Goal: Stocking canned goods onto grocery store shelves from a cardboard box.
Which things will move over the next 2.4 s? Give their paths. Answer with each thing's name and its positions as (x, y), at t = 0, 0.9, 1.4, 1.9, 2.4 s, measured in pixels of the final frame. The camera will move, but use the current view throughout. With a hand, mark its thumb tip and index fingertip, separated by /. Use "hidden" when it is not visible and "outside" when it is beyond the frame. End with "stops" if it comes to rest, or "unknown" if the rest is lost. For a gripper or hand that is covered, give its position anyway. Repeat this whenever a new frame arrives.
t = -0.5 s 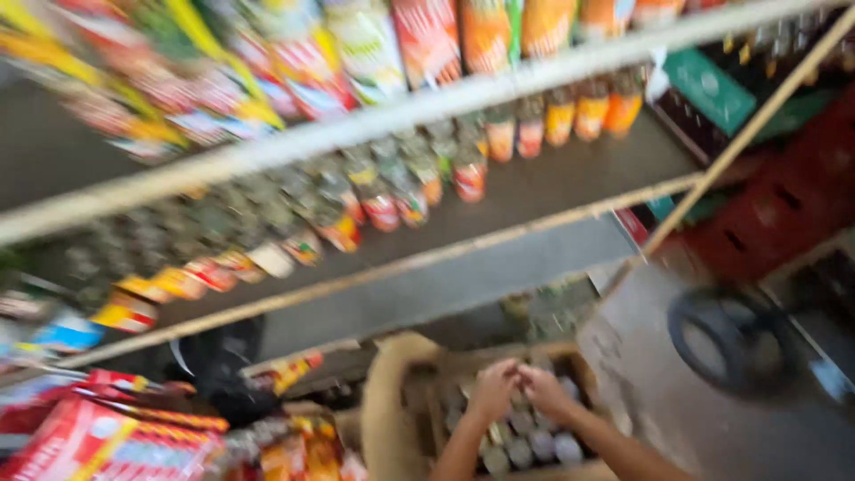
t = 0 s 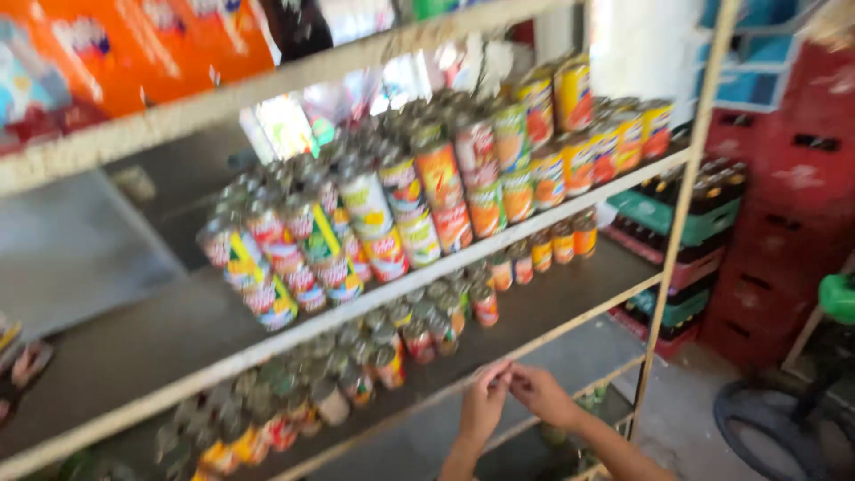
yellow Argentina corned beef can: (573, 95) (574, 112) (635, 100) (574, 317) (520, 330)
left hand: (508, 376)/(507, 362) (584, 125)/(566, 102) (661, 121)/(624, 81) (575, 329)/(554, 302) (528, 346)/(523, 346)
right hand: (507, 387)/(500, 378) (588, 115)/(588, 93) (662, 112)/(658, 92) (585, 320)/(571, 297) (532, 335)/(525, 313)

